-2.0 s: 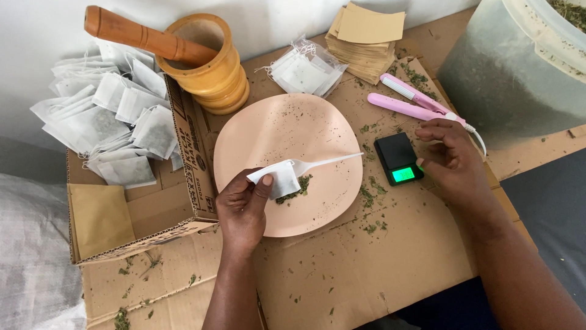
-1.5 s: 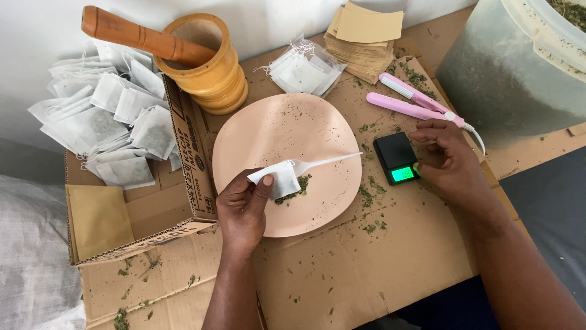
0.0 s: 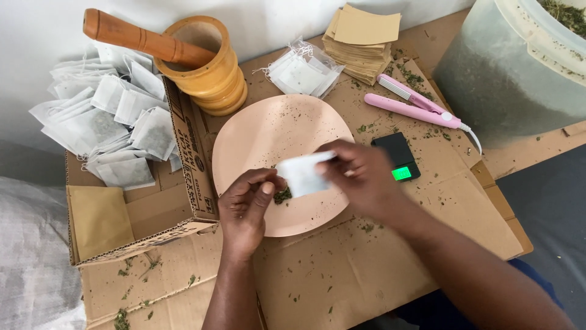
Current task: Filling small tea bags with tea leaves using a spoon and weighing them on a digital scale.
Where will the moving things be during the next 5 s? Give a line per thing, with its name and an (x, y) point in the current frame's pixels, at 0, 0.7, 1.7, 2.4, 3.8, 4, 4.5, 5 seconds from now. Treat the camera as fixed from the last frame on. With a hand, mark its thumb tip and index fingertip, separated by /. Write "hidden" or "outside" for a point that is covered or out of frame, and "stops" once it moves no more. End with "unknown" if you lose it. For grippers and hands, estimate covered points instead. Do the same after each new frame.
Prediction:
white drawstring tea bag: (305, 174) (400, 139) (394, 142) stops
right hand: (323, 167)/(314, 159) (411, 135)/(414, 126) (430, 124)/(426, 121) stops

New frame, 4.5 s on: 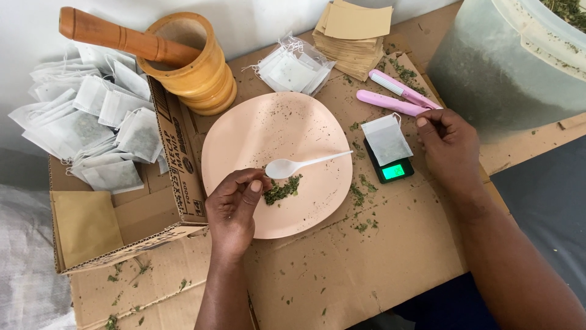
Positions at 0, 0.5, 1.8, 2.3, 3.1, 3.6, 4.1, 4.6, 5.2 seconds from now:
white drawstring tea bag: (386, 139) (386, 139) (264, 167) (241, 168) (244, 169) (243, 169) (244, 169) (258, 172) (264, 173)
white plastic spoon: (303, 164) (303, 164) hidden (291, 167) (269, 156) (279, 164) (285, 161) (278, 129) (251, 142)
left hand: (258, 183)/(262, 173) (257, 183)/(262, 173) (260, 187)/(240, 159) (221, 170)/(226, 171) (216, 174)/(233, 189) (214, 174)/(230, 182) (216, 173)/(231, 179) (229, 177)/(243, 184) (234, 178)/(248, 185)
right hand: (422, 121)/(417, 120) (418, 122)/(414, 120) (268, 166)/(263, 145) (307, 168)/(298, 159) (276, 139)/(274, 148) (287, 158)/(283, 157) (294, 153)/(291, 149) (297, 122)/(285, 120) (272, 101)/(258, 128)

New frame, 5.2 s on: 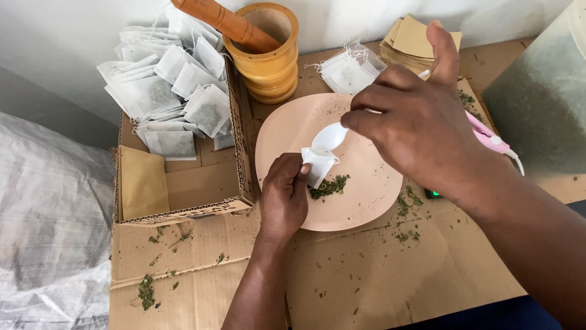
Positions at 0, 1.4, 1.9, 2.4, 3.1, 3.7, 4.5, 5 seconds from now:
white drawstring tea bag: (318, 166) (307, 158) (307, 157) (306, 157) (307, 157) (306, 157) (309, 159) (315, 164)
white plastic spoon: (339, 130) (363, 168) (359, 166) (365, 159) (342, 163) (344, 165) (361, 148) (347, 132)
left hand: (302, 163)/(310, 173) (294, 159)/(307, 164) (294, 158)/(306, 157) (294, 159)/(306, 157) (293, 154)/(307, 168) (292, 155)/(306, 168) (295, 157)/(305, 167) (300, 161)/(308, 173)
right hand: (365, 96)/(347, 118) (381, 165)/(369, 165) (374, 168)/(365, 161) (384, 157)/(370, 158) (354, 159)/(345, 158) (355, 162)/(349, 161) (372, 148)/(366, 145) (362, 125)/(355, 130)

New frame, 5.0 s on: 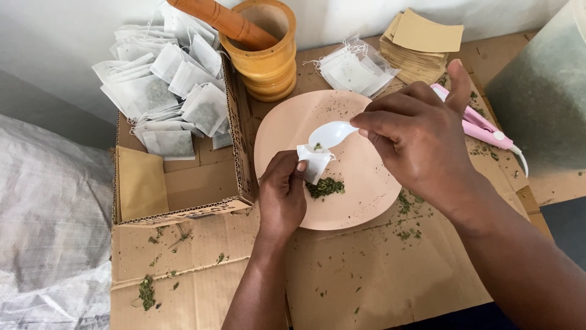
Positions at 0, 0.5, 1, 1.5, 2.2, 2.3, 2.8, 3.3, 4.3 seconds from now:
white drawstring tea bag: (314, 162) (302, 155) (320, 159) (330, 170) (312, 160) stops
white plastic spoon: (345, 129) (350, 153) (364, 166) stops
left hand: (298, 160)/(307, 171) (290, 156)/(305, 160) (308, 159)/(319, 154) (326, 172)/(327, 170) (310, 164)/(309, 163) (310, 164)/(309, 162) (304, 163)/(304, 157) (305, 163)/(304, 157) (311, 166)/(309, 161)
right hand: (361, 122)/(353, 128) (364, 153)/(353, 149) (334, 157)/(331, 149) (348, 159)/(343, 158) (456, 167)/(446, 158) (459, 167)/(444, 160) (459, 163)/(443, 161) (459, 161)/(443, 160) (466, 172)/(461, 155)

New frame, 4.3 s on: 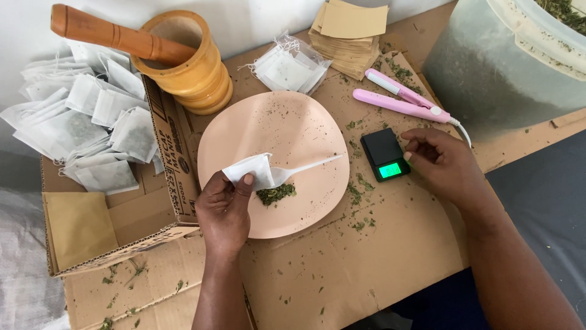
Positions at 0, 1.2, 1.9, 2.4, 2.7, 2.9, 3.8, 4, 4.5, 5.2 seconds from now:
white drawstring tea bag: (252, 171) (254, 173) (288, 181) (317, 184) (387, 128) (388, 128) (381, 137) stops
left hand: (249, 177)/(248, 171) (251, 177)/(252, 171) (284, 184)/(285, 173) (299, 197)/(298, 189) (265, 179)/(269, 176) stops
right hand: (409, 153)/(403, 137) (413, 149)/(401, 133) (318, 210)/(303, 183) (341, 184)/(345, 171) (406, 128)/(420, 112) (406, 126)/(419, 114) (411, 124)/(411, 115) stops

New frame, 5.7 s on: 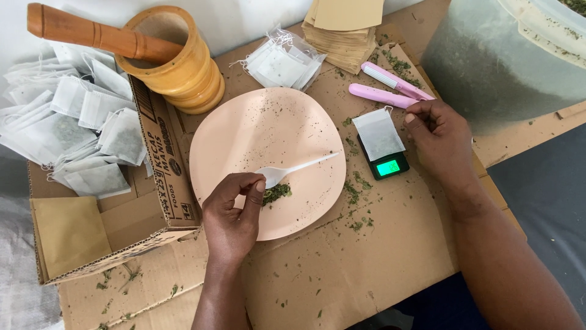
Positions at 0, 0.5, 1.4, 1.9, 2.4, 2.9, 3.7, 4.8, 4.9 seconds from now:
white drawstring tea bag: (378, 134) (378, 134) (378, 134) (378, 134) (378, 134) (378, 134) (378, 134) (249, 171) (243, 174)
left hand: (259, 181)/(263, 178) (260, 181)/(264, 178) (260, 180)/(264, 177) (260, 181)/(264, 179) (260, 181)/(264, 178) (261, 182)/(264, 179) (261, 182)/(264, 178) (250, 186)/(232, 164) (239, 179)/(226, 169)
right hand: (412, 117)/(407, 112) (412, 116)/(407, 111) (411, 117)/(407, 113) (411, 116)/(407, 113) (411, 117)/(406, 113) (410, 117)/(405, 113) (400, 121)/(393, 113) (271, 201)/(253, 169) (264, 204)/(246, 169)

